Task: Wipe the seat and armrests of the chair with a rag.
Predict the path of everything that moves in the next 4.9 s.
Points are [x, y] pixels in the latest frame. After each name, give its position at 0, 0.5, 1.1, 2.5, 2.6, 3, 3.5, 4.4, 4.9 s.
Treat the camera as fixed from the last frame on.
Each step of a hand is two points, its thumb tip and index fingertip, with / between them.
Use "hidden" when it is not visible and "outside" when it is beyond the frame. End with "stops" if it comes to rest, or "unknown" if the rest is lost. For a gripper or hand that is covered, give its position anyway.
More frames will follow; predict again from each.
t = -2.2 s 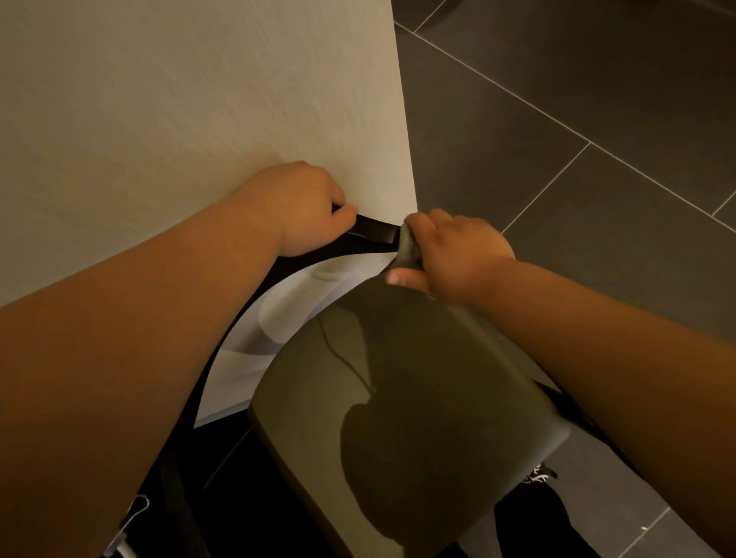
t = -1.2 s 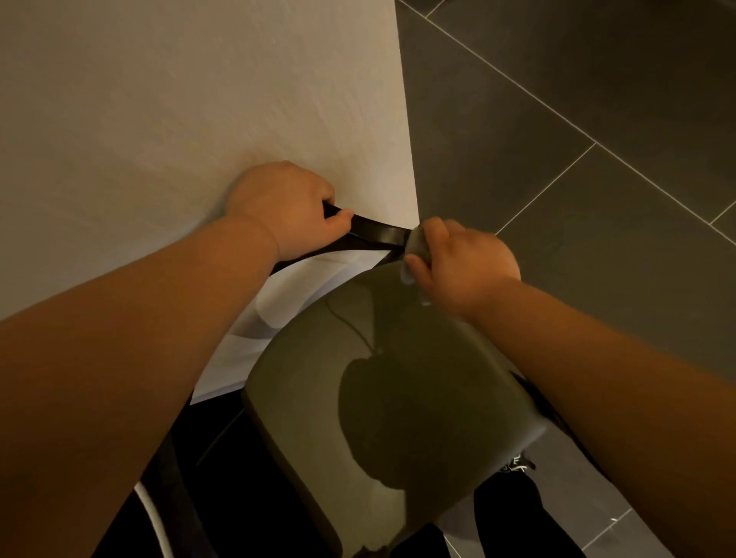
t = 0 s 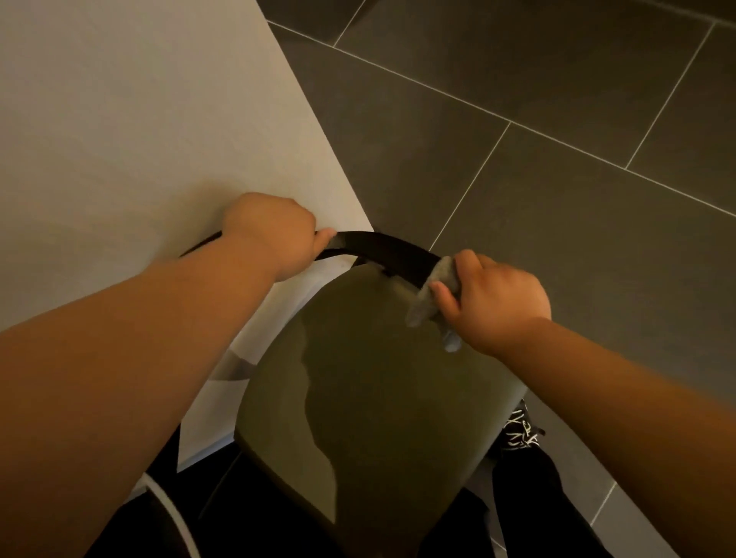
gray cleaning rag: [432, 295] [430, 290] [438, 294] [465, 310] [487, 328] [510, 346] [501, 342] [530, 350] [517, 353]
left hand: [335, 225]/[293, 240] [409, 235]/[373, 248] [406, 234]/[375, 242] [436, 230]/[410, 251] [442, 233]/[419, 252] [509, 275]/[473, 293] stops
right hand: [435, 280]/[462, 276] [434, 274]/[465, 275] [446, 273]/[475, 281] [476, 296]/[503, 301] [498, 317]/[526, 320] [528, 336]/[553, 340] [526, 327]/[541, 328] [517, 365]/[559, 328] [508, 329]/[532, 329]

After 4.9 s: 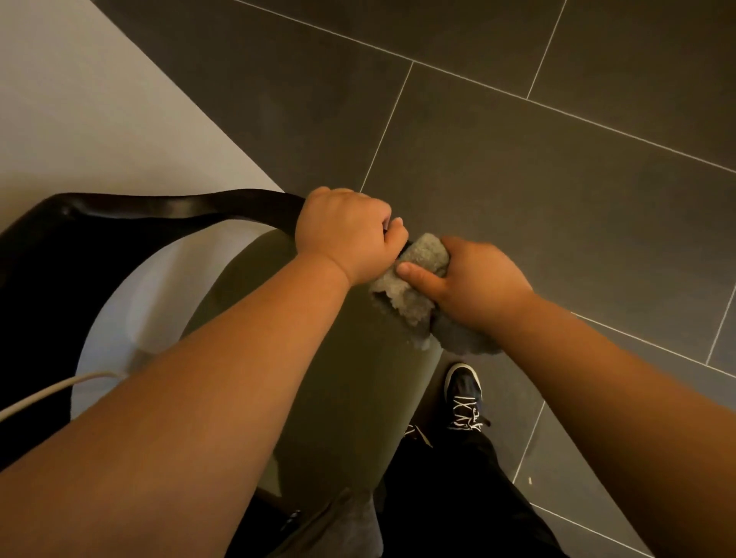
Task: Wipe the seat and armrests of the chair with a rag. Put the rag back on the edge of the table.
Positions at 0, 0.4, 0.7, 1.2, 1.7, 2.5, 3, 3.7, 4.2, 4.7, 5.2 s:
gray cleaning rag: [415, 292] [434, 292] [402, 280] [472, 317] [541, 375] outside outside hidden hidden hidden hidden
left hand: [395, 215]/[368, 239] [392, 213]/[373, 235] [389, 213]/[375, 228] [381, 313]/[343, 280] outside outside unknown
right hand: [398, 269]/[431, 265] [432, 264]/[450, 280] [407, 252]/[430, 256] [472, 296]/[484, 278] [465, 364]/[483, 309] outside unknown

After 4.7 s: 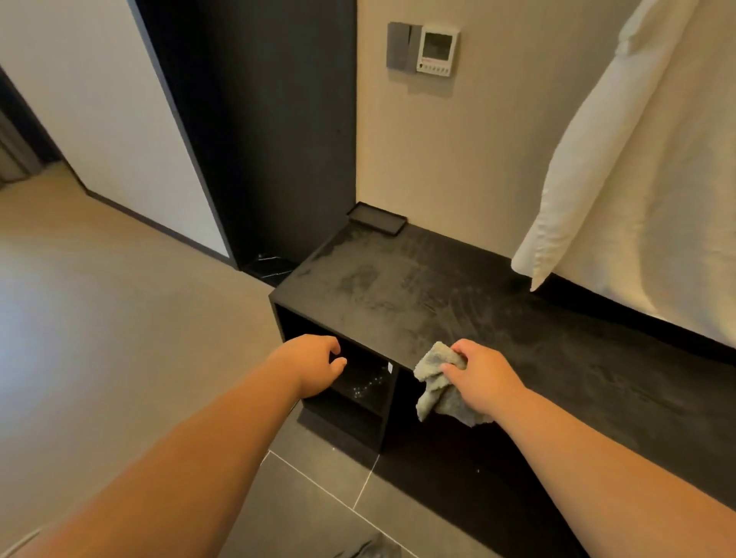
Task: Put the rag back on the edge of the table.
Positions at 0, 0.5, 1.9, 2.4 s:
gray cleaning rag: [440, 385] [388, 320] [378, 204] [380, 215]
left hand: [343, 357]/[336, 348] [317, 307]/[309, 307] [353, 194]/[353, 198] [363, 197]/[363, 201]
right hand: [443, 364]/[448, 363] [388, 300]/[394, 302] [384, 193]/[391, 194] [387, 201]/[394, 199]

